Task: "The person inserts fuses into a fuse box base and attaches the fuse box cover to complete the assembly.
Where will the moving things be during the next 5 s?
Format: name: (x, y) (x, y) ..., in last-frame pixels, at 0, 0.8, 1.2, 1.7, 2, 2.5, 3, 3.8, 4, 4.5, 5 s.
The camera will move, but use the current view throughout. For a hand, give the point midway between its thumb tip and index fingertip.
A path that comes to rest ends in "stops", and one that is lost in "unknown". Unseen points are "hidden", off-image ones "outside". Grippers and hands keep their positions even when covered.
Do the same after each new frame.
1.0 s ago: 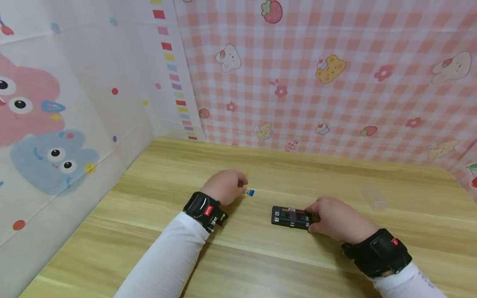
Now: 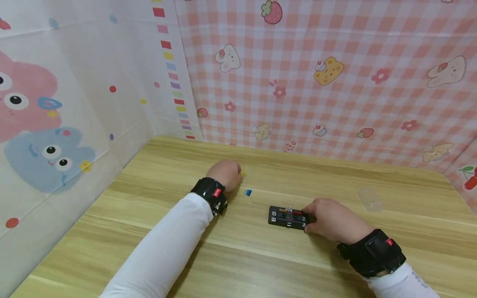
yellow blade fuse: (243, 175) (243, 175) (245, 176) (245, 175) (244, 175) (244, 177) (248, 181) (257, 191) (265, 197) (280, 206) (283, 212)
left hand: (240, 175) (242, 176) (244, 174) (243, 176) (242, 176) (241, 177) (242, 175) (257, 188) (265, 193) (277, 203) (282, 208)

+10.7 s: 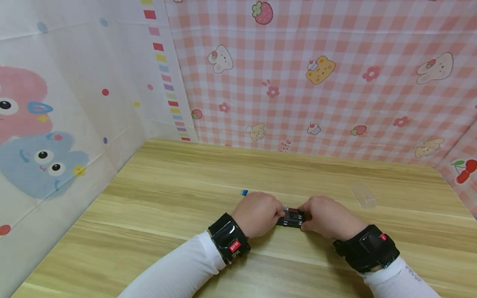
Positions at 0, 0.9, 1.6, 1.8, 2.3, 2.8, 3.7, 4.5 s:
left hand: (279, 213) (279, 214) (279, 214) (279, 214) (278, 213) (277, 207) (246, 188) (246, 192)

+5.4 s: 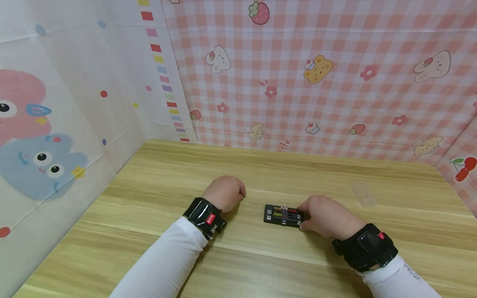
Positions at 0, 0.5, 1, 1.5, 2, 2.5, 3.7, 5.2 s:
blue blade fuse: (241, 195) (241, 199) (241, 198) (241, 198) (241, 198) (241, 199) hidden (272, 201)
left hand: (242, 194) (241, 195) (241, 195) (239, 196) (240, 196) (241, 196) (245, 190) (271, 197)

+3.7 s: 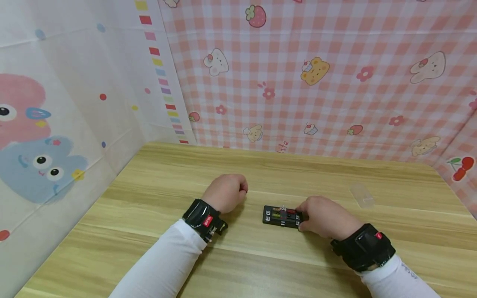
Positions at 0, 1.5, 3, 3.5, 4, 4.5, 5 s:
left hand: (244, 191) (269, 197) (290, 211) stops

